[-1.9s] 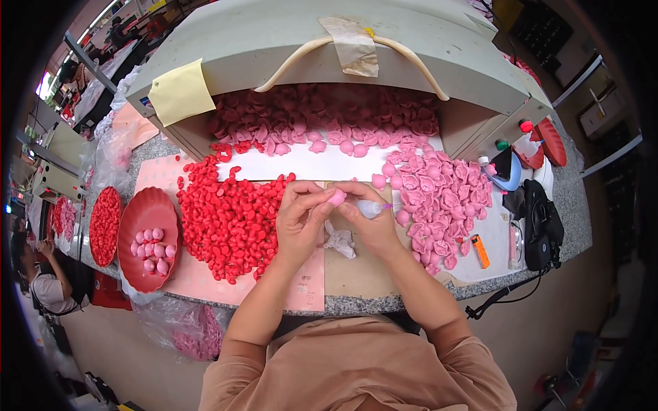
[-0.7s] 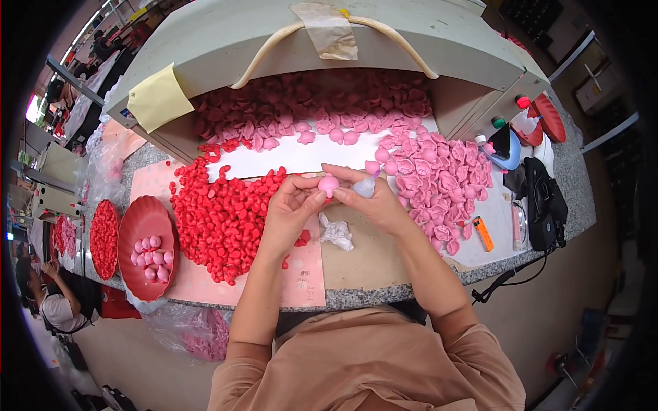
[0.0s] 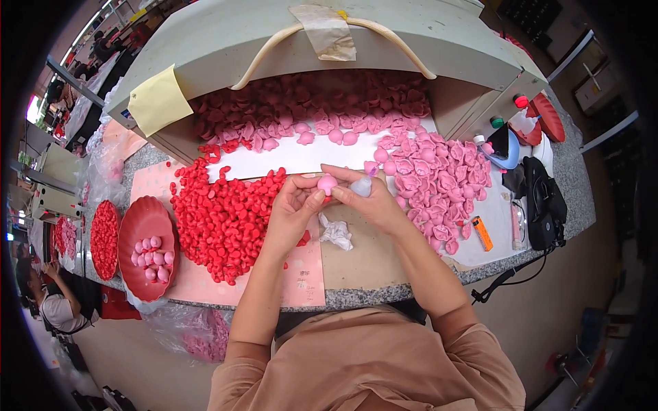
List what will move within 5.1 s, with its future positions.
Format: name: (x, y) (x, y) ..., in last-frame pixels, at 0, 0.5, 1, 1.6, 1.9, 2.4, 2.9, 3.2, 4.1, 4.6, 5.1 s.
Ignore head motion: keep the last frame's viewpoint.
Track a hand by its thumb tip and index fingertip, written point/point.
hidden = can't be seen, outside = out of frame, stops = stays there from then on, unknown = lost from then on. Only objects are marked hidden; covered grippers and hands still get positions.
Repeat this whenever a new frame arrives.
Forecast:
assembled pink plastic toy with red base: (327, 184) (327, 184) (327, 185) (328, 188) (329, 189) (331, 177) (310, 176) (166, 230) (160, 239) stops
small translucent glue bottle: (363, 186) (362, 185) (362, 184) (363, 185) (363, 185) (363, 185) (370, 191) (367, 193) (373, 192) (346, 194) (337, 206)
left hand: (319, 193)/(317, 185) (320, 192)/(318, 185) (321, 189)/(322, 179) (320, 192)/(322, 188) (321, 192)/(323, 189) (326, 190)/(327, 174) (309, 187)/(300, 169) (172, 230)/(158, 224) outside outside (310, 136)/(310, 126)

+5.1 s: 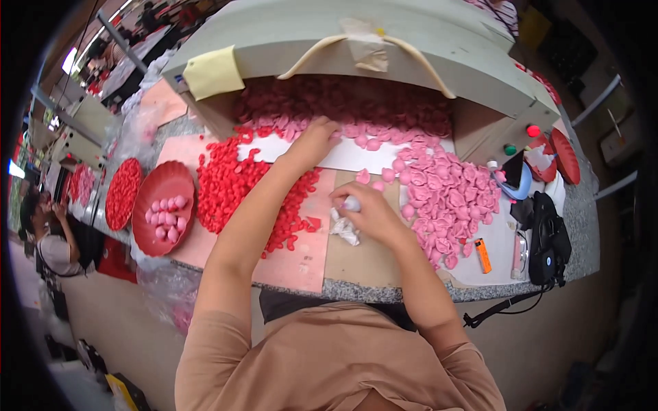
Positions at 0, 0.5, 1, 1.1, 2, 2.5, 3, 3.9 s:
small translucent glue bottle: (351, 204) (338, 227) (325, 239) (326, 234) (372, 191) (372, 209) (390, 188) (372, 192)
pink plastic half shell: hidden (273, 139) (276, 141) (274, 144) (328, 189) (344, 201) (329, 185) (340, 183)
left hand: (337, 139)/(339, 130) (253, 138)/(264, 124) (259, 140)/(274, 127) (260, 141)/(275, 129) (342, 186)/(346, 185) (348, 185)/(353, 193) (335, 186)/(337, 171) (334, 182)/(339, 174)
right hand: (343, 210)/(339, 199) (326, 230)/(318, 218) (317, 234)/(305, 225) (316, 232)/(307, 222) (347, 193)/(351, 173) (355, 200)/(351, 181) (362, 183)/(360, 172) (349, 188)/(347, 180)

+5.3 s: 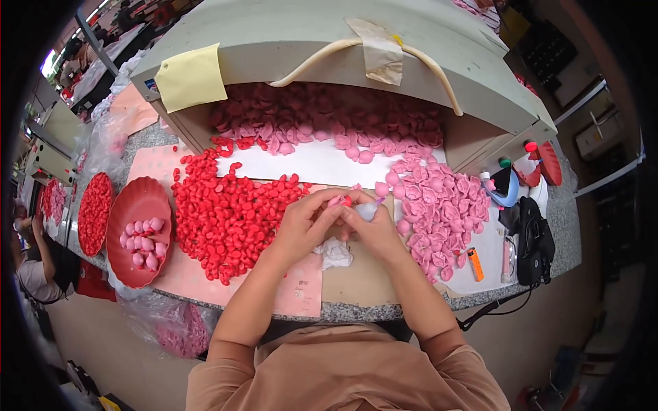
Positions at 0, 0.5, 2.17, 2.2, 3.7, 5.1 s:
small translucent glue bottle: (366, 211) (363, 213) (381, 188) (382, 187) (390, 194) (389, 199)
pink plastic half shell: (335, 201) (338, 202) (311, 181) (312, 181) (336, 205) (336, 207)
small red plastic base piece: (345, 201) (345, 203) (304, 189) (306, 190) (325, 203) (326, 204)
left hand: (335, 205)/(344, 196) (328, 200)/(341, 195) (292, 179)/(314, 168) (291, 178)/(313, 169) (317, 189)/(339, 190) (319, 190)/(340, 195)
right hand: (341, 210)/(336, 204) (338, 207)/(333, 204) (369, 193)/(370, 186) (371, 192)/(372, 185) (380, 192)/(387, 191) (372, 199)/(385, 194)

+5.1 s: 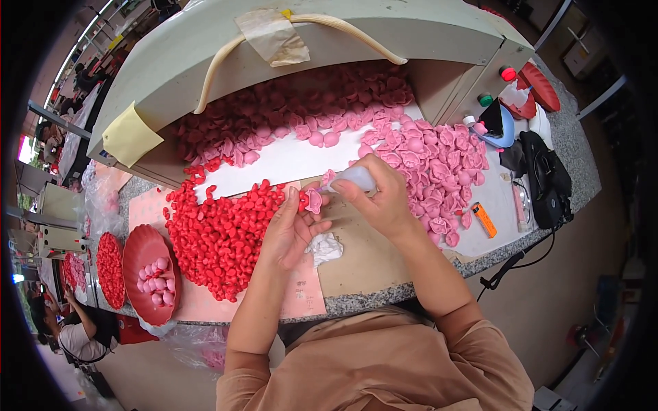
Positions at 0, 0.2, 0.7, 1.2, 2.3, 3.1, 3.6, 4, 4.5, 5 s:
pink plastic half shell: (314, 200) (314, 200) (313, 199) (312, 196) (306, 184) (303, 182) (303, 181) (302, 181) (302, 181) (307, 183)
left hand: (289, 190)/(316, 186) (289, 190)/(315, 188) (289, 190)/(314, 187) (287, 190)/(309, 182) (292, 192)/(300, 173) (293, 193)/(296, 170) (294, 194)/(296, 170) (294, 192)/(295, 170) (291, 191)/(295, 170) (292, 191)/(301, 172)

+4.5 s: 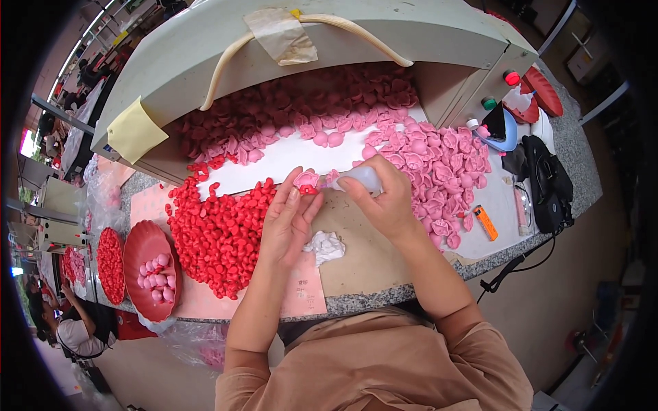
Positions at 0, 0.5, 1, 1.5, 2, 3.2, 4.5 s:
small translucent glue bottle: (361, 181) (360, 177) (361, 177) (360, 179) (382, 155) (352, 206) (354, 197)
pink plastic half shell: (306, 180) (311, 183) (311, 183) (312, 182) (289, 175) (284, 175) (317, 192)
small red plastic base piece: (307, 189) (309, 192) (311, 192) (311, 191) (286, 185) (278, 184) (310, 197)
pink plastic half shell: hidden hidden hidden hidden (352, 186) hidden (324, 191)
left hand: (295, 190)/(299, 169) (296, 190)/(305, 172) (296, 190)/(305, 172) (297, 190)/(306, 172) (268, 184)/(281, 166) (264, 184)/(280, 167) (301, 191)/(318, 181)
right hand: (344, 182)/(357, 176) (345, 177)/(357, 175) (344, 178)/(356, 174) (343, 179)/(355, 176) (370, 157)/(377, 155) (346, 215)/(341, 198) (330, 203)/(323, 183)

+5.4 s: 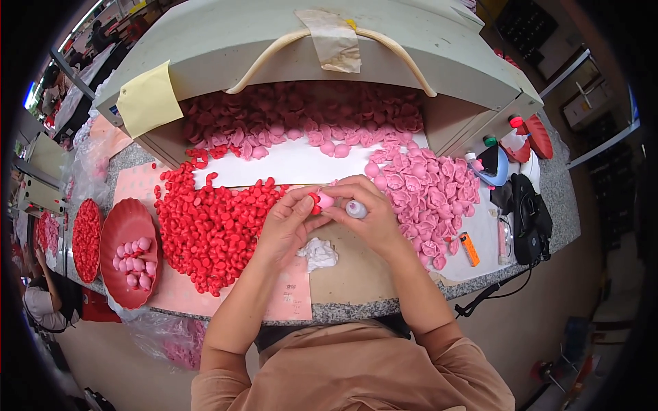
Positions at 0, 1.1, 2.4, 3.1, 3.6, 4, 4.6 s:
small translucent glue bottle: (356, 209) (380, 185) (365, 217) (374, 199) (356, 207) (352, 211) (357, 212)
pink plastic half shell: (320, 199) (266, 169) (274, 168) (291, 183) (317, 189) (315, 191) (324, 202)
small red plastic base piece: (314, 202) (258, 175) (265, 173) (283, 188) (311, 196) (310, 197) (310, 207)
pink plastic half shell: hidden hidden (348, 221) (334, 193) (324, 193) (321, 196) (326, 207)
left hand: (306, 199)/(317, 189) (247, 177)/(257, 167) (248, 176)/(260, 167) (271, 184)/(285, 174) (303, 192)/(313, 184) (303, 195)/(315, 185) (321, 219)/(320, 194)
right hand: (331, 213)/(328, 192) (360, 183)/(362, 171) (350, 226)/(346, 210) (341, 208)/(337, 186) (330, 206)/(327, 182) (328, 209)/(324, 189) (329, 223)/(328, 195)

